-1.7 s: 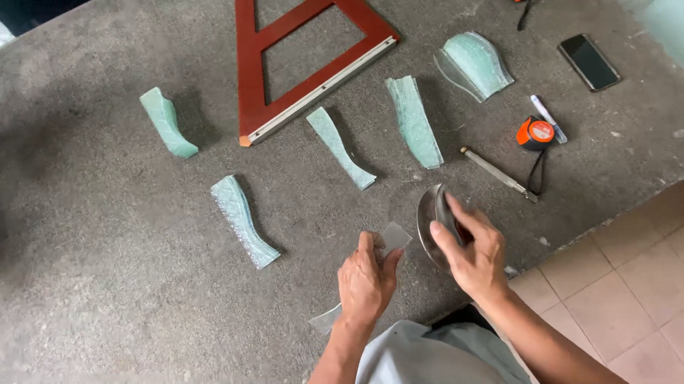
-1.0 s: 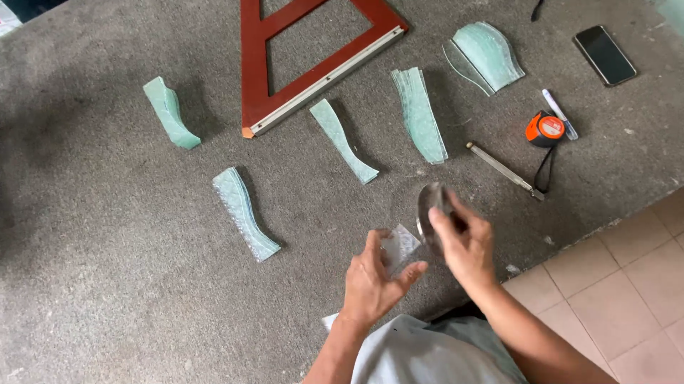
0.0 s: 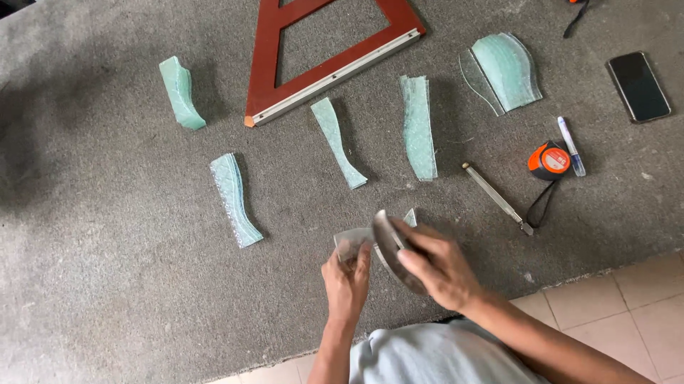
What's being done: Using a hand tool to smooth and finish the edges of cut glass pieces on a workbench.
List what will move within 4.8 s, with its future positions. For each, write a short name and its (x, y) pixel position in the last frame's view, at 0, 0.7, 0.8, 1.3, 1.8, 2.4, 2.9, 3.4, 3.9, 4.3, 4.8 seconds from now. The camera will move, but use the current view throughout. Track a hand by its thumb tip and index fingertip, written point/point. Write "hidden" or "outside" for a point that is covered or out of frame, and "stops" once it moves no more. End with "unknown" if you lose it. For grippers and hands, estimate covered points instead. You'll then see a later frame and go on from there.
dark half-round grinding stone: (395, 252) (384, 262) (401, 244) (446, 235) (457, 237) (460, 227) (456, 229) (455, 237) (453, 244) (453, 241) (450, 268)
wavy patterned glass strip: (371, 236) (364, 244) (366, 245) (347, 230) (327, 142) (340, 134) (341, 139) stops
wavy patterned glass strip: (232, 203) (232, 203) (232, 203) (232, 203) (232, 203) (232, 203) (232, 203) (232, 203) (239, 198) (222, 205) (324, 237)
left hand: (366, 246)/(368, 248) (362, 254)/(367, 244) (360, 256)/(366, 253) (319, 234)/(329, 234) (309, 113)/(314, 129) (348, 120)/(315, 121) (336, 129)/(322, 126) (255, 181)/(238, 189) (244, 233)/(241, 242) (208, 251)/(210, 243) (269, 261)/(279, 260)
right hand: (399, 256)/(382, 225) (388, 263)/(377, 239) (401, 244)/(404, 225) (447, 238)/(454, 212) (451, 249)/(464, 222) (452, 240)/(475, 208) (449, 242)/(472, 208) (443, 249)/(468, 218) (442, 255)/(468, 224) (441, 254)/(467, 225) (440, 278)/(464, 253)

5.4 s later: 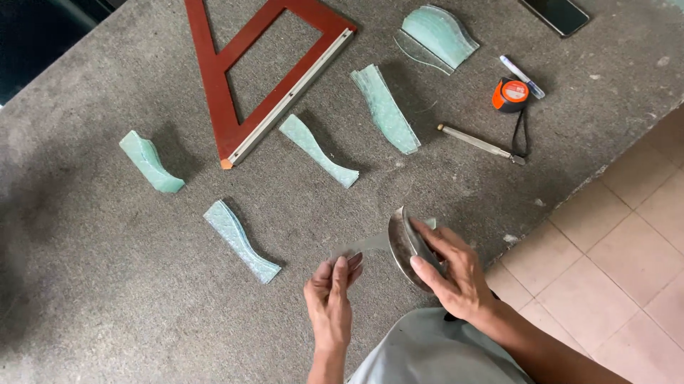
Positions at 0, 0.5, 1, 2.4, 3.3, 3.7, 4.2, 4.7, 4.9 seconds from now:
dark half-round grinding stone: (409, 247) (393, 232) (385, 234) (417, 207) (393, 280) (410, 254) (430, 224) (424, 227) (390, 275)
wavy patterned glass strip: (376, 244) (374, 237) (379, 225) (380, 226) (389, 239) (380, 248) (386, 243) (371, 230) (373, 231)
left hand: (344, 263)/(353, 253) (362, 261)/(360, 276) (359, 259)/(357, 272) (353, 268)/(350, 279) (365, 270)/(367, 260) (370, 279)/(369, 263) (361, 282)/(362, 263) (355, 261)/(357, 285) (343, 261)/(358, 285)
right hand: (415, 261)/(411, 223) (388, 242)/(390, 212) (391, 251)/(379, 217) (413, 213)/(419, 188) (393, 299)/(384, 259) (407, 266)/(408, 234) (425, 233)/(432, 208) (426, 241)/(426, 207) (398, 299)/(386, 256)

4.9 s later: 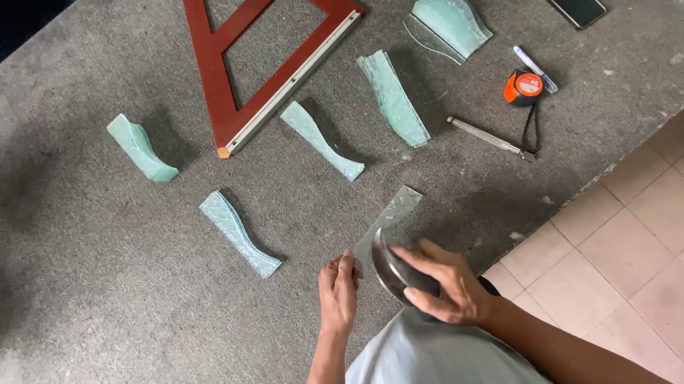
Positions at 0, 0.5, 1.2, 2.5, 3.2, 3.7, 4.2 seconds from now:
dark half-round grinding stone: (398, 271) (396, 244) (389, 249) (415, 213) (417, 229) (377, 258) (383, 268)
wavy patterned glass strip: (382, 225) (379, 226) (375, 221) (371, 228) (370, 214) (395, 233) (397, 236)
left hand: (346, 254)/(361, 280) (345, 252)/(358, 279) (339, 252)/(353, 276) (342, 258)/(351, 280) (350, 255)/(343, 235) (368, 269)/(370, 274) (377, 280)/(372, 276)
right hand: (406, 296)/(392, 250) (393, 256)/(393, 222) (394, 273)/(382, 234) (409, 222)/(417, 194) (419, 242)/(417, 209) (378, 272)/(373, 239) (387, 287)/(370, 259)

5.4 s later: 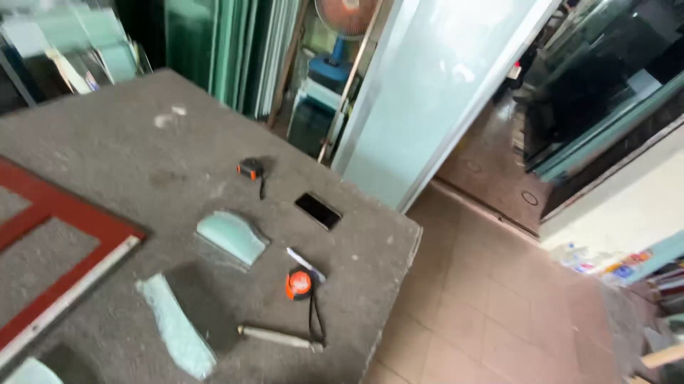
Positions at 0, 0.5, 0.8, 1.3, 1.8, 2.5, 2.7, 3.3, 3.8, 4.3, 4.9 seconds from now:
dark half-round grinding stone: hidden hidden hidden outside (281, 353) (304, 344) (291, 373) (256, 367) (273, 364) (337, 380) outside

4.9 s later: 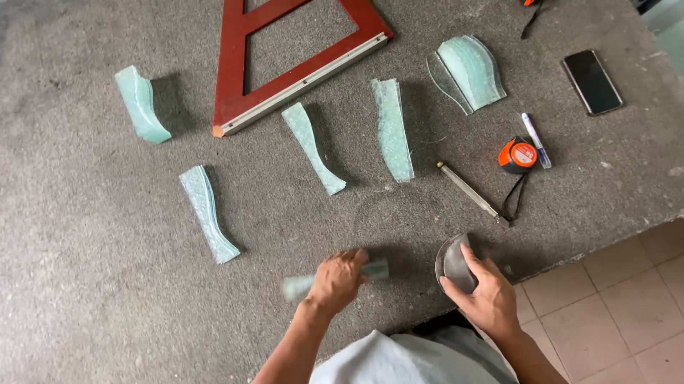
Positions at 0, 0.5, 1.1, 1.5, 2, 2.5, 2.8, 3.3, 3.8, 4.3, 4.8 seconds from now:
dark half-round grinding stone: (455, 266) (371, 246) (405, 230) (376, 262) (346, 260) (348, 268) (402, 247) (429, 239) (430, 234) (432, 231) (432, 239)
wavy patterned glass strip: (336, 278) (316, 290) (294, 278) (321, 250) (306, 248) (317, 250) (335, 261) (285, 147) (300, 118) (315, 128) (318, 136)
left hand: (366, 272)/(361, 265) (350, 265)/(344, 271) (323, 245)/(330, 257) (336, 246)/(339, 244) (336, 256)/(336, 252) (326, 258)/(330, 253) (322, 262)/(329, 266) (271, 127)/(278, 132) (288, 112)/(281, 120) (312, 130)/(267, 96) (308, 133)/(274, 94)
right hand: (444, 283)/(464, 247) (365, 251)/(379, 222) (401, 232)/(417, 199) (374, 273)/(379, 228) (350, 266)/(348, 228) (351, 278)/(353, 240) (401, 249)/(410, 224) (421, 254)/(436, 221) (422, 252)/(437, 216) (424, 251)/(438, 212) (421, 258)/(434, 221)

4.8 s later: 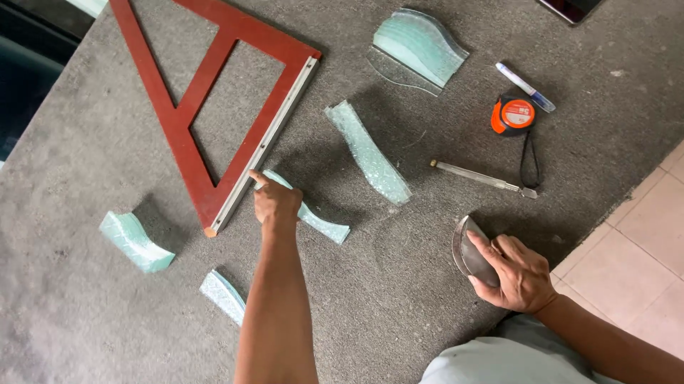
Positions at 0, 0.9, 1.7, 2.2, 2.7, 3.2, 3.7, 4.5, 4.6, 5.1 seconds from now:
dark half-round grinding stone: (474, 252) (471, 256) (470, 308) (377, 347) (394, 340) (406, 308) (384, 341) outside (407, 372) (427, 352)
wavy patterned glass strip: (306, 211) (283, 256) stops
wavy patterned glass strip: (229, 300) (245, 307) (367, 308) (378, 314) (383, 318) (373, 315) (377, 311) (396, 317) (393, 321) (397, 338)
left hand: (296, 191)/(245, 173) (259, 349)/(258, 354) (345, 366)/(346, 352) (357, 376)/(359, 368) (355, 378)/(354, 365) outside outside/(364, 383) outside/(363, 368) outside/(363, 368) outside/(368, 377)
right hand: (473, 276)/(468, 232) (472, 275)/(469, 233) (477, 322)/(469, 282) (380, 368)/(375, 320) (403, 346)/(392, 307) (408, 332)/(405, 293) (394, 374)/(391, 330) outside/(377, 363) outside/(389, 341) (417, 364)/(414, 323)

